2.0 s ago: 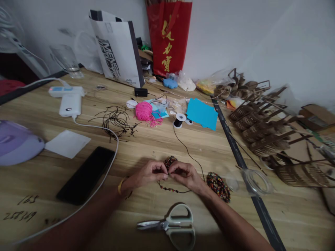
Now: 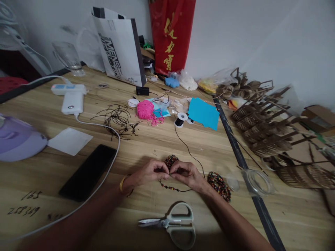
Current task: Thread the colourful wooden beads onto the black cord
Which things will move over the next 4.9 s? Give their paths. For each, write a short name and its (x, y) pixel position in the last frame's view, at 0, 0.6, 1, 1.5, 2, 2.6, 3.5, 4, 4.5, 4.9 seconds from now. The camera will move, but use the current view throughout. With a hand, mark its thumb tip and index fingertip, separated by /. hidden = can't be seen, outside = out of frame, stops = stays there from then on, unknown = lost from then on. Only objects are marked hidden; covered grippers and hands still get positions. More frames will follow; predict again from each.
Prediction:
right hand: (170, 175)/(171, 176) (171, 177)/(171, 177) (172, 177)/(171, 177) (170, 178)/(171, 178) (170, 178)/(170, 177) (170, 178)/(169, 177) (172, 179)/(170, 181) (177, 159)/(176, 160) (170, 156)/(172, 159) (170, 156)/(171, 159)

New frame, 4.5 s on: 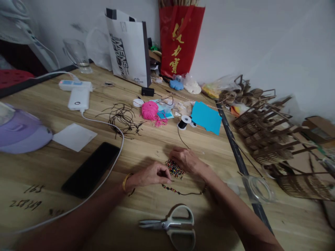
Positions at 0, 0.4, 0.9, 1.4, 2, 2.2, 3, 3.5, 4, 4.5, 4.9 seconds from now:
right hand: (173, 157)/(174, 161) (173, 158)/(173, 161) (173, 158)/(173, 161) (176, 177)/(176, 179) (175, 179)/(175, 179) (175, 180)/(174, 179) (173, 181)/(172, 181) (173, 181)/(174, 181) (174, 183)/(174, 183) (175, 180)/(174, 182) (176, 190)/(172, 188)

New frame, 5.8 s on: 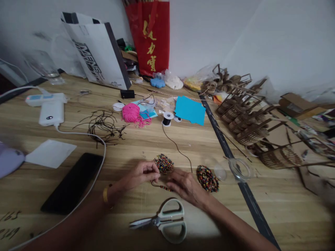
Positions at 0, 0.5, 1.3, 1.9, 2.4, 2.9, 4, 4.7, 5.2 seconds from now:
left hand: (160, 176)/(156, 177) (155, 171)/(153, 173) (152, 180)/(149, 181) (152, 175)/(148, 176) (151, 177)/(148, 177) (151, 175)/(148, 176) (157, 172)/(155, 174) stops
right hand: (169, 184)/(165, 183) (172, 161)/(171, 163) (150, 176)/(149, 172) (154, 169)/(154, 170) (150, 171)/(151, 169) (150, 170)/(152, 168) (164, 168)/(163, 170) (161, 176)/(162, 175) (162, 174)/(160, 174)

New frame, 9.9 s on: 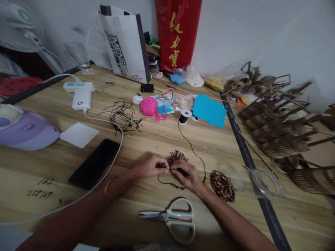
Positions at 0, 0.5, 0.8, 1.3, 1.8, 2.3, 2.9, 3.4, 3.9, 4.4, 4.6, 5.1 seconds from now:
right hand: (173, 172)/(170, 171) (173, 171)/(170, 170) (173, 171)/(170, 171) (173, 172)/(170, 171) (172, 173)/(169, 172) (172, 173)/(170, 173) (173, 174)/(170, 174) (174, 173)/(170, 172) (181, 164)/(179, 165) (176, 168)/(174, 167) (174, 169)/(173, 167) (171, 168)/(171, 167)

